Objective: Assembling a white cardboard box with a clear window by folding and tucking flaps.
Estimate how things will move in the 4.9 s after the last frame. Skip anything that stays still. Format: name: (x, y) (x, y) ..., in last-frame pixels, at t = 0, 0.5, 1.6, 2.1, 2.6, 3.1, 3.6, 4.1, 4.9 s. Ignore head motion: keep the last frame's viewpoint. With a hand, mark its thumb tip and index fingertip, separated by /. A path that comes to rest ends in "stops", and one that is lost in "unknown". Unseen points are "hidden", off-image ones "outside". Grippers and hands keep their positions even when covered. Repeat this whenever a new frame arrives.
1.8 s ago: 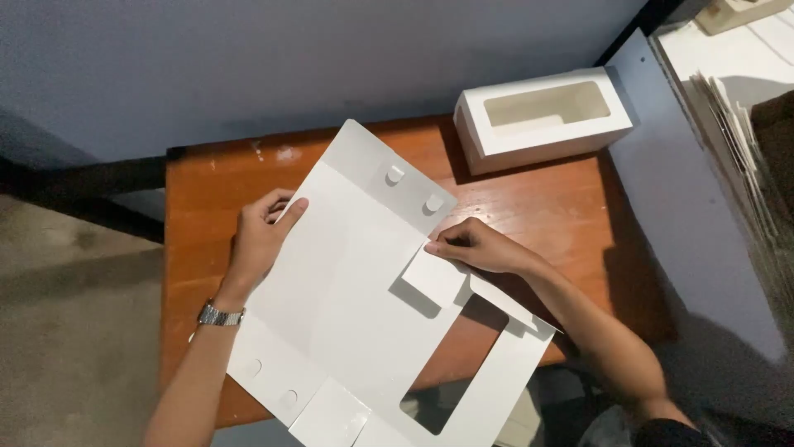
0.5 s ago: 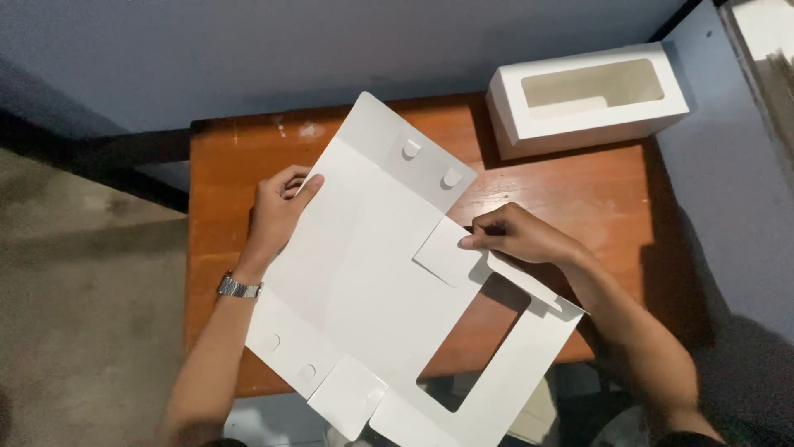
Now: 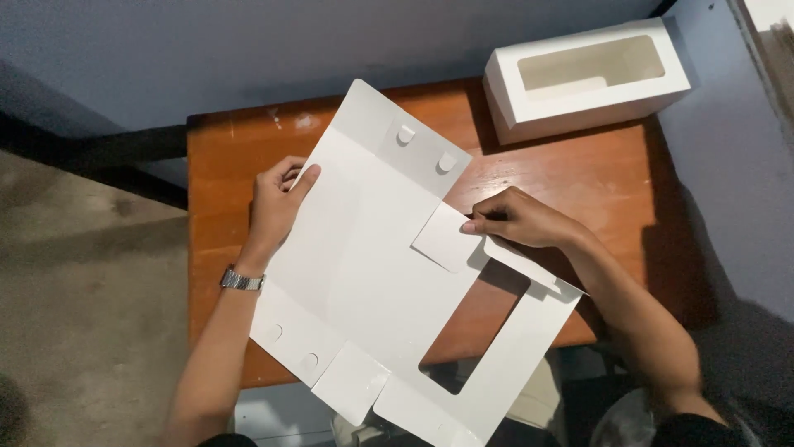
unfolded white cardboard box blank with window: (395, 279) (397, 294) (408, 311) (409, 297) (399, 282) (356, 272) (354, 252) stops
left hand: (318, 168)/(320, 171) (341, 177)/(341, 178) (415, 199)/(423, 150) (434, 188)/(435, 125) (438, 206)/(440, 170) (433, 197)/(438, 172) (435, 197)/(439, 156) (424, 184)/(421, 148) (425, 183)/(414, 145)
right hand: (465, 229)/(501, 234) (475, 163)/(450, 176) (442, 209)/(464, 229) (460, 186)/(462, 208) (460, 166)/(462, 185) (455, 166)/(451, 176) (451, 162)/(453, 180) (441, 190)/(455, 213) (438, 213)/(460, 228)

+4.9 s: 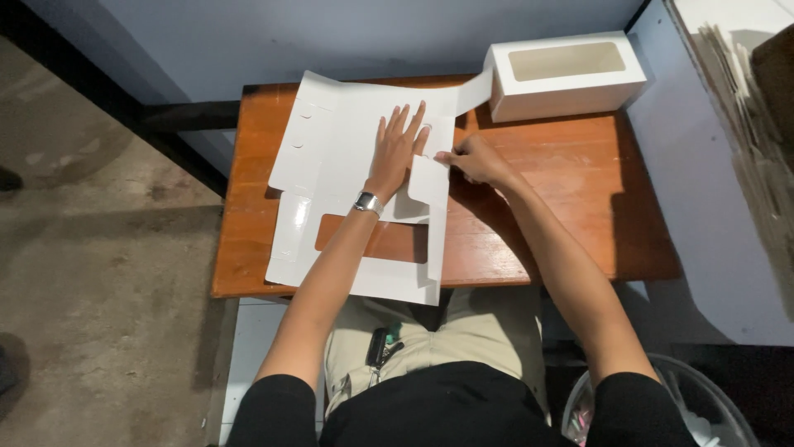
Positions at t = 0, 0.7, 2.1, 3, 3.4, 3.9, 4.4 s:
unfolded white cardboard box blank with window: (366, 186) (364, 205) (358, 220) (360, 226) (365, 235) (358, 236) (357, 229)
left hand: (427, 132)/(421, 103) (423, 145)/(406, 120) (439, 117)/(432, 106) (442, 123)/(437, 119) (452, 125)/(445, 123) (442, 122)/(438, 119) (435, 111)/(431, 109)
right hand: (436, 156)/(454, 172) (466, 110)/(455, 114) (449, 127)/(451, 145) (447, 123)/(448, 143) (459, 113)/(453, 134) (452, 118)/(449, 141) (437, 136)/(441, 149)

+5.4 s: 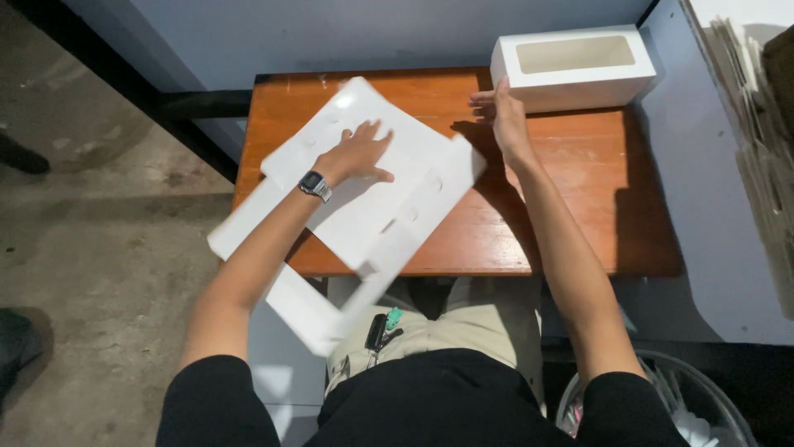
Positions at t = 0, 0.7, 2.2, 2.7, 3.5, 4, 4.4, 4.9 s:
unfolded white cardboard box blank with window: (347, 214) (347, 204) (350, 194) (369, 173) (394, 195) (383, 194) (393, 213) (393, 214)
left hand: (393, 183)/(393, 132) (400, 220)/(409, 166) (425, 142)/(426, 140) (314, 110)/(290, 82) (291, 130)/(299, 127) (280, 130)/(287, 124) (295, 135)/(299, 135) (296, 137)/(301, 136)
right hand: (508, 78)/(473, 96) (440, 140)/(440, 155) (440, 137)/(455, 149) (466, 113)/(473, 132) (497, 136)/(503, 139) (478, 137)/(487, 152) (483, 164)/(491, 176) (474, 165)/(486, 176)

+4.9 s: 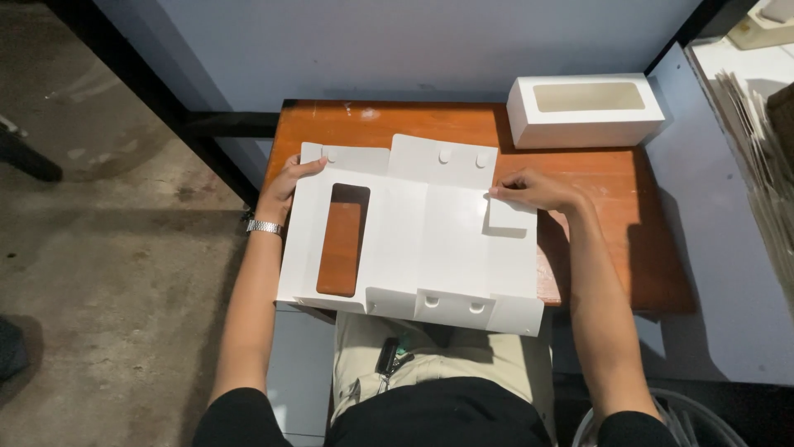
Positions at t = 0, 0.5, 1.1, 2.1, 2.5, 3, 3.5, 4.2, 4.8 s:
unfolded white cardboard box blank with window: (412, 238) (416, 234) (420, 241) (422, 243) (421, 241) (416, 222) (406, 213) (415, 190) (420, 200)
left hand: (324, 160)/(328, 160) (331, 166)/(332, 160) (346, 170)/(339, 147) (462, 216)/(463, 199) (460, 217)/(462, 193) (468, 201)/(473, 197) (454, 199)/(469, 186) (312, 96)/(318, 114) (308, 143)/(346, 157)
right hand: (492, 195)/(503, 206) (498, 190)/(501, 190) (493, 178)/(491, 162) (485, 214)/(482, 198) (483, 210)/(494, 201) (484, 217)/(503, 226) (473, 203)/(498, 215) (486, 186)/(493, 198) (491, 187)/(495, 200)

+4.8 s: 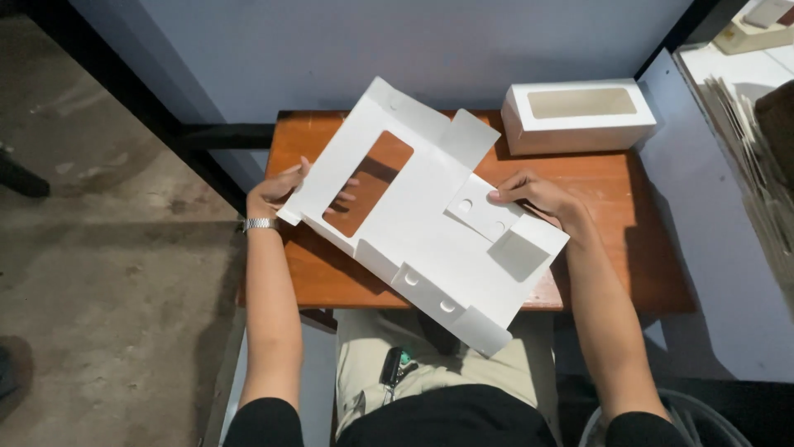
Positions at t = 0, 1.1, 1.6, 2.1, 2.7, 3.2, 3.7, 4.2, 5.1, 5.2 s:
unfolded white cardboard box blank with window: (422, 211) (419, 220) (427, 227) (423, 226) (424, 228) (424, 229) (419, 230) stops
left hand: (308, 157)/(346, 170) (321, 167)/(348, 163) (332, 173)/(358, 169) (333, 173)/(359, 169) (335, 177)/(360, 171) (336, 177)/(361, 170) (336, 177)/(360, 173) (332, 176)/(355, 172) (333, 167)/(357, 175) (337, 170)/(362, 176)
right hand: (492, 197)/(496, 209) (481, 194)/(477, 204) (478, 196)/(505, 210) (477, 195)/(474, 206) (476, 195)/(492, 212) (472, 195)/(477, 209) (481, 216)/(491, 229) (483, 214)/(502, 228) (503, 162)/(486, 170) (520, 150)/(485, 160)

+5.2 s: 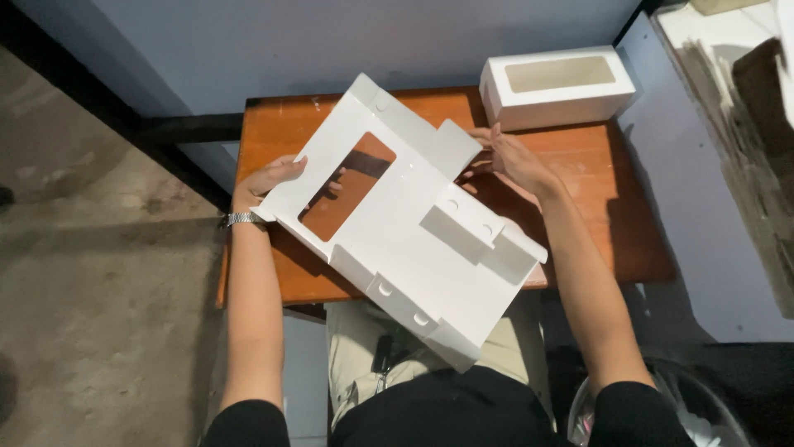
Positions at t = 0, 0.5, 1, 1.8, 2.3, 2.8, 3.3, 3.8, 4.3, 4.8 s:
unfolded white cardboard box blank with window: (397, 221) (403, 235) (410, 181) (405, 158) (411, 169) (417, 177) (419, 181) (411, 166) (396, 162) (396, 181)
left hand: (306, 159)/(334, 164) (323, 161)/(349, 166) (274, 123)/(323, 123) (339, 151)/(348, 146) (341, 156)/(334, 159) (346, 165)/(347, 163) (350, 168)/(345, 169) (346, 158)/(346, 158) (334, 139)/(339, 140) (330, 145)/(334, 121)
right hand: (496, 127)/(461, 140) (449, 188)/(439, 174) (472, 143)/(475, 148) (459, 145)/(455, 157) (472, 137)/(474, 162) (480, 129)/(480, 155) (481, 130)/(479, 151) (473, 128)/(469, 149) (452, 169)/(463, 184) (516, 109)/(460, 118)

